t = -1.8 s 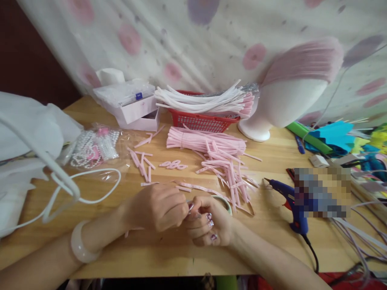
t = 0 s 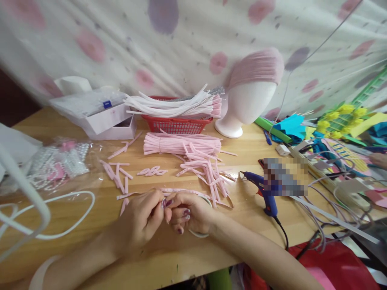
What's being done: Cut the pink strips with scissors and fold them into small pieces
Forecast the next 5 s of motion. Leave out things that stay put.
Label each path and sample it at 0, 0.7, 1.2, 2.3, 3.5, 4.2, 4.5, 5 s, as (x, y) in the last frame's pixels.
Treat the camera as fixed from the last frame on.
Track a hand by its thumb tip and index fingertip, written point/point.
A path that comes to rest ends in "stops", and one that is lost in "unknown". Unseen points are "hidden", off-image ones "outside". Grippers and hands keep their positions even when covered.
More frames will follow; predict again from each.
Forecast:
small pink pipe-cleaner loop: (165, 202) (165, 199) (163, 206) (168, 189) (170, 191) (169, 189) (170, 187) (165, 186)
left hand: (162, 200)/(161, 216) (160, 199)/(161, 209) (158, 204)/(158, 220) (166, 193)/(165, 203) (163, 200)/(161, 212) (161, 199)/(163, 209) (165, 193)/(165, 205) (164, 191)/(165, 200)
right hand: (169, 205)/(168, 216) (167, 210)/(170, 220) (166, 211)/(171, 222) (168, 181)/(176, 193) (169, 194)/(175, 195) (165, 190)/(173, 192) (170, 188)/(175, 188) (170, 187)/(166, 190)

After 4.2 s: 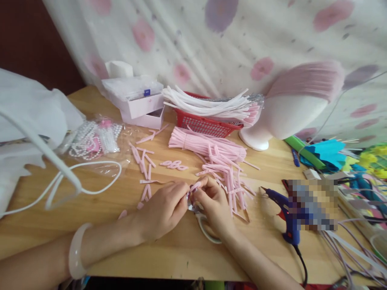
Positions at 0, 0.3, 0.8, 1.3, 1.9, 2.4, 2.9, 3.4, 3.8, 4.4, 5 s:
small pink pipe-cleaner loop: (194, 187) (196, 186) (194, 184) (196, 180) (194, 179) (196, 187) (197, 188) (197, 189) (199, 189) (197, 188) (194, 186)
left hand: (184, 194)/(186, 205) (191, 190)/(189, 202) (192, 188)/(191, 197) (192, 189)/(191, 196) (189, 186)/(188, 194) (189, 192)/(182, 205) (188, 191)/(186, 204) (187, 196)/(186, 210) (187, 196)/(190, 209) (186, 194)/(187, 206) (188, 188)/(185, 202)
right hand: (192, 188)/(198, 191) (198, 187)/(201, 188) (199, 185)/(192, 187) (214, 184)/(201, 185) (193, 193)/(188, 190) (212, 176)/(208, 186) (198, 188)/(201, 191) (194, 188)/(201, 193) (198, 186)/(199, 191) (193, 186)/(199, 194) (201, 177)/(204, 191)

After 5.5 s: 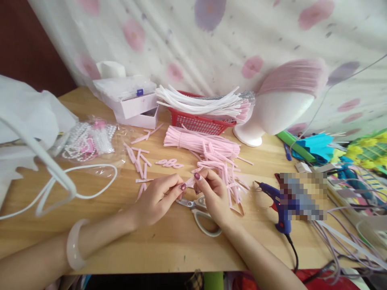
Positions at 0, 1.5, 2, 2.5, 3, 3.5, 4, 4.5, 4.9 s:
small pink pipe-cleaner loop: (190, 182) (187, 179) (203, 169) (200, 171) (196, 173) (193, 175) (183, 183) (190, 180) (190, 179)
V-shaped pink pipe-cleaner piece: hidden hidden (144, 192) (143, 192) (150, 192) (152, 170) (168, 168) (168, 166) (165, 169)
left hand: (184, 185)/(181, 198) (178, 176)/(175, 187) (161, 155)/(155, 165) (152, 181)/(152, 179) (147, 182)/(145, 180) (157, 178)/(151, 171) (172, 171)/(181, 170) (164, 165)/(167, 170) (165, 170)/(163, 169)
right hand: (196, 173)/(199, 187) (195, 173)/(193, 185) (203, 167)/(203, 186) (212, 166)/(210, 199) (204, 166)/(207, 200) (190, 175)/(193, 193) (182, 185)/(186, 199) (187, 181)/(190, 185) (187, 179)/(191, 182)

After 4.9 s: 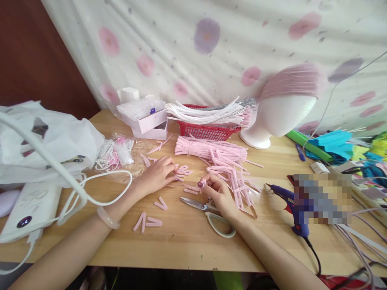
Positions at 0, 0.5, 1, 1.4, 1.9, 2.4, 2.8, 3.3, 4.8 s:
small pink pipe-cleaner loop: (201, 184) (201, 181) (203, 180) (195, 186) (195, 192) (194, 197) (197, 198) (196, 198) hidden
V-shaped pink pipe-cleaner piece: (178, 176) (174, 175) (174, 184) (182, 212) stops
left hand: (178, 176)/(176, 176) (176, 180)/(174, 177) (174, 185)/(173, 187) (189, 187)/(192, 180) (188, 190)/(190, 191) (189, 198)/(191, 201) (188, 196)/(187, 202) (186, 201)/(187, 213) (190, 199)/(183, 207)
right hand: (198, 184)/(202, 187) (201, 180)/(207, 183) (203, 179)/(208, 183) (198, 185)/(203, 188) (196, 193)/(194, 201) (195, 201)/(197, 205) (196, 200)/(195, 206) (197, 204)/(193, 210) (191, 214)/(198, 222)

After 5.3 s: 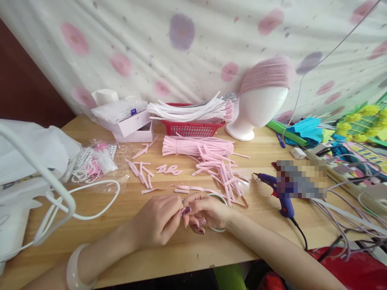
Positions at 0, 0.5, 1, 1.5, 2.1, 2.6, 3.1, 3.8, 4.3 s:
small pink pipe-cleaner loop: (183, 210) (182, 203) (182, 201) (180, 192) (187, 189) (185, 187) (185, 190) (186, 192) (188, 185)
left hand: (178, 207)/(178, 222) (177, 200)/(175, 214) (180, 197)/(173, 210) (180, 192)/(175, 203) (182, 189)/(182, 201) (182, 191)/(183, 203) (179, 197)/(181, 201) (179, 200)/(179, 209) (178, 193)/(180, 200)
right hand: (187, 210)/(186, 219) (184, 209)/(189, 215) (188, 209)/(195, 219) (182, 194)/(185, 202) (186, 188)/(188, 191) (185, 188)/(187, 195) (187, 190)/(192, 196) (183, 190)/(185, 192) (188, 184)/(185, 188)

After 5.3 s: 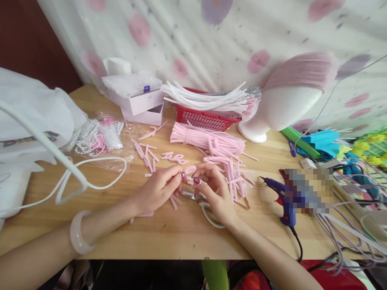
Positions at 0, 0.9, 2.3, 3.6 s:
small pink pipe-cleaner loop: (190, 170) (190, 181) (193, 178) (192, 177)
left hand: (184, 176)/(182, 188) (188, 188)/(182, 200) (191, 183)/(188, 196) (186, 183)/(181, 197)
right hand: (196, 177)/(195, 171) (193, 181)/(197, 188) (201, 173)/(190, 189) (214, 162)/(211, 180)

